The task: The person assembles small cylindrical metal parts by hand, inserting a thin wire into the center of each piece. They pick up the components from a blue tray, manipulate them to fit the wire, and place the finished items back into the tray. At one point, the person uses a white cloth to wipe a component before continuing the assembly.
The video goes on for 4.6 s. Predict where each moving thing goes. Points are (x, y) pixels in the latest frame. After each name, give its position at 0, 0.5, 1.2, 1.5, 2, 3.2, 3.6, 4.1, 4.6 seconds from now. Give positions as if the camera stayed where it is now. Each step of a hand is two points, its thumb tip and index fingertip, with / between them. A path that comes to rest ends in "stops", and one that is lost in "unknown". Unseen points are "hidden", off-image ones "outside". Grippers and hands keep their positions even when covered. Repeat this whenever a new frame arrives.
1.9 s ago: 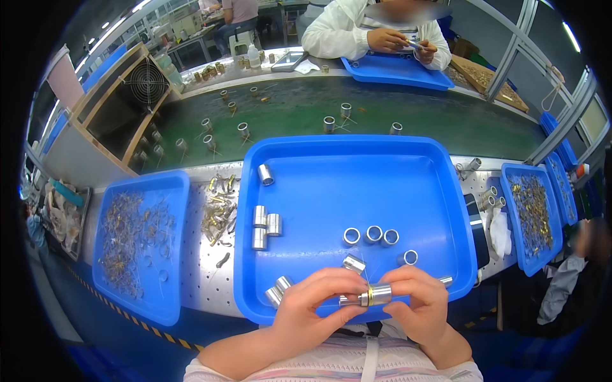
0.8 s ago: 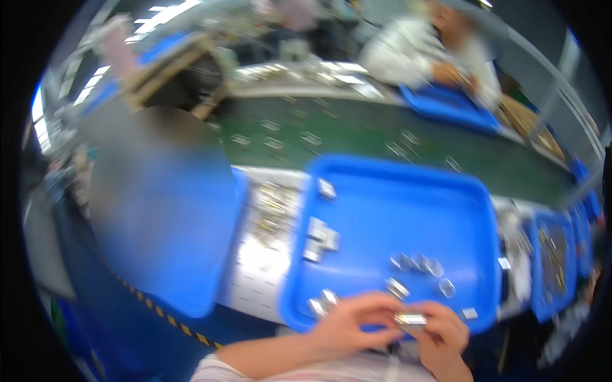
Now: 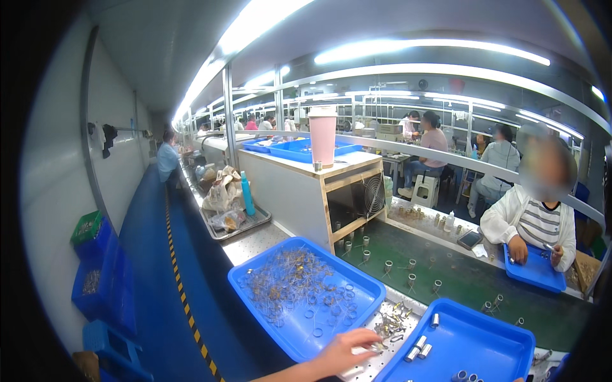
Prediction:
silver metal cylinder: (520, 322) (520, 322) (520, 322) (520, 322) (532, 321) outside outside outside outside
left hand: (373, 354)/(379, 339) (375, 348)/(385, 337) outside outside outside outside outside outside outside
right hand: outside (516, 363)/(516, 356) (531, 340)/(533, 337) (528, 339)/(530, 335) (533, 324)/(534, 320) outside outside outside outside

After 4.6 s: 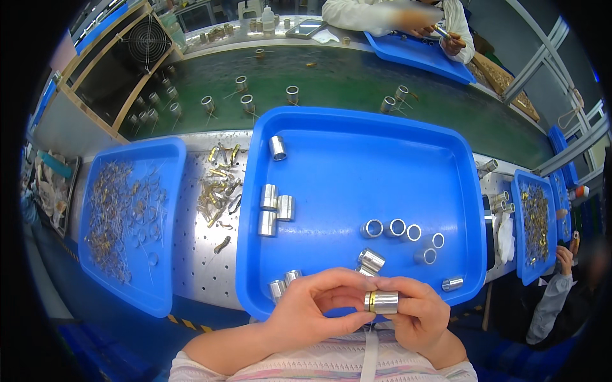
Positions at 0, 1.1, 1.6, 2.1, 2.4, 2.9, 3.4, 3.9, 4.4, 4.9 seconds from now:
silver metal cylinder: (383, 302) (358, 293) (385, 251) (394, 245) stops
silver metal cylinder: (402, 93) (402, 93) (402, 93) (414, 95) (416, 89) (440, 97) (487, 145) (404, 297) (394, 298) (391, 299)
left hand: (366, 319)/(373, 279) (330, 296)/(333, 266) (212, 261)/(202, 237) (217, 246)/(215, 232) (264, 270)/(265, 263) (287, 278)/(290, 271) (288, 274)/(293, 267) (370, 303)/(380, 283) (366, 314)/(373, 299) (364, 315)/(370, 303)
right hand: (375, 309)/(386, 302) (355, 301)/(362, 296) (387, 256)/(395, 242) (417, 99)/(418, 94) (417, 95)/(417, 94) (445, 107)/(436, 105) (486, 159)/(481, 150) (413, 303)/(412, 295) (383, 315)/(394, 298) (383, 317)/(392, 300)

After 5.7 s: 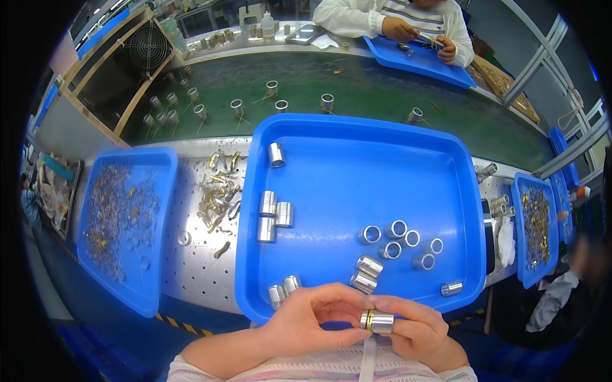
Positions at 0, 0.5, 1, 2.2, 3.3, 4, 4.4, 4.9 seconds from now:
silver metal cylinder: (380, 322) (374, 320) (433, 228) stops
silver metal cylinder: (414, 116) (414, 116) (414, 116) (440, 266) (389, 296) (388, 296) (385, 298) (382, 308)
left hand: (360, 338)/(368, 304) (356, 333)/(363, 301) (177, 260)/(168, 236) (308, 306)/(316, 271) (363, 314)/(370, 282) (360, 318)/(364, 283) (361, 315)/(365, 282) (361, 328)/(365, 284)
right hand: (372, 323)/(381, 323) (368, 322)/(378, 319) (433, 177)/(438, 175) (430, 275)/(433, 266) (380, 311)/(389, 295) (379, 314)/(388, 296) (374, 315)/(384, 298) (370, 321)/(379, 306)

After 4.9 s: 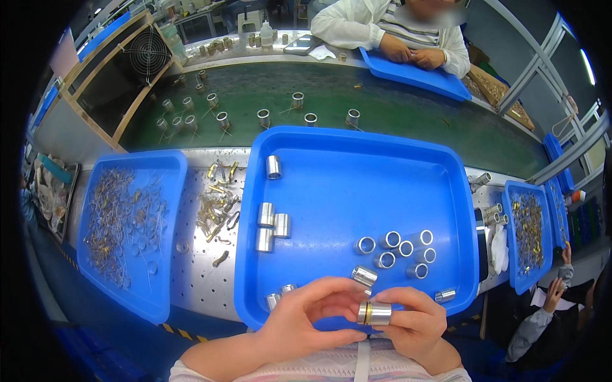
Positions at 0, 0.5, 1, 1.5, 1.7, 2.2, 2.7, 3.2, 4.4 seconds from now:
silver metal cylinder: (378, 313) (369, 313) (364, 321) (441, 216) (409, 236) stops
silver metal cylinder: (353, 117) (353, 117) (353, 117) (353, 117) (353, 117) (367, 110) (386, 289) (384, 307) (370, 316)
left hand: (357, 332)/(361, 291) (351, 315)/(357, 284) (344, 319)/(352, 290) (227, 294)/(218, 268) (152, 260)/(136, 235) (200, 263)/(201, 242) (354, 301)/(355, 275) (354, 319)/(364, 296) (353, 333)/(359, 298)
right hand: (366, 326)/(375, 312) (361, 305)/(374, 298) (359, 318)/(371, 313) (429, 224)/(440, 214) (409, 163)/(414, 159) (372, 115)/(373, 115) (382, 300)/(390, 290) (378, 317)/(383, 303) (360, 326)/(374, 314)

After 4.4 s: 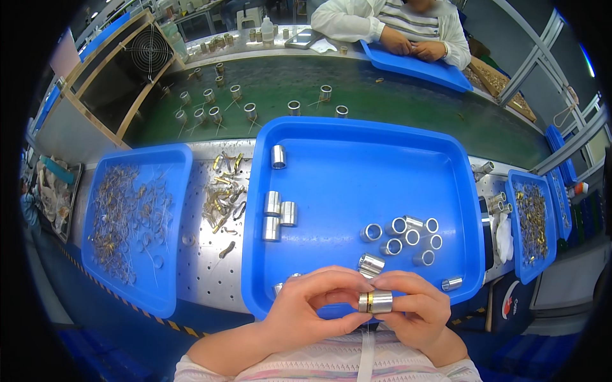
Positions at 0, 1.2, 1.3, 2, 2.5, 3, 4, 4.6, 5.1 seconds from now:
silver metal cylinder: (379, 302) (404, 286) (404, 286) hidden hidden hidden hidden hidden hidden
silver metal cylinder: (341, 112) (341, 112) (349, 108) (373, 287) (394, 301) (377, 308) (367, 312) (362, 298) (355, 272)
left hand: (361, 320)/(367, 284) (153, 262)/(144, 243) (199, 267)/(193, 253) (359, 299)/(353, 264) (366, 315)/(362, 275) (357, 310)/(358, 279) (354, 316)/(360, 282) (343, 316)/(346, 283) (280, 305)/(275, 267)
right hand: (369, 313)/(383, 300) (371, 114)/(373, 111) (356, 115)/(361, 114) (382, 294)/(384, 279) (381, 307)/(389, 295) (371, 311)/(382, 301) (366, 311)/(376, 302) (357, 307)/(365, 297) (406, 258)/(415, 244)

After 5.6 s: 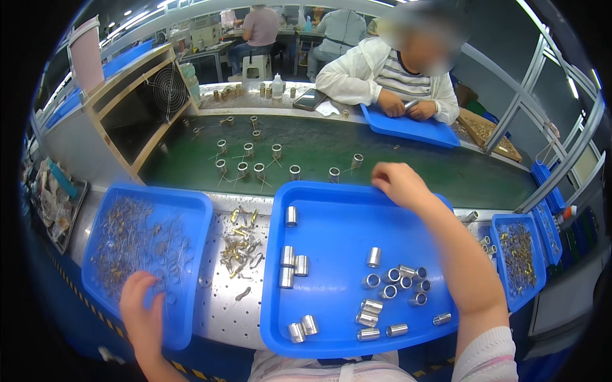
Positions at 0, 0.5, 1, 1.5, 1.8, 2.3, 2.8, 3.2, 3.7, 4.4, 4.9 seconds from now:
silver metal cylinder: (358, 161) (351, 167) (387, 318) (385, 327) (384, 329) (378, 330) (379, 332) (385, 333) (388, 337) (385, 341) (390, 266)
left hand: (159, 299)/(152, 283) (292, 325)/(294, 311) (367, 334)/(365, 308) (367, 344)/(364, 314) (362, 343)/(362, 322) (360, 345)/(363, 320) (363, 340)/(363, 320) (363, 342)/(368, 320) (368, 354)/(371, 327) (368, 355)/(374, 326) (265, 322)/(257, 296)
right hand: (374, 180)/(377, 179) (357, 173)/(357, 168) (387, 329)/(389, 317) (378, 337)/(385, 328) (376, 342)/(386, 330) (368, 346)/(379, 334) (369, 348)/(380, 336) (373, 347)/(386, 337) (378, 349)/(389, 340) (374, 351)/(388, 344) (388, 271)/(390, 252)

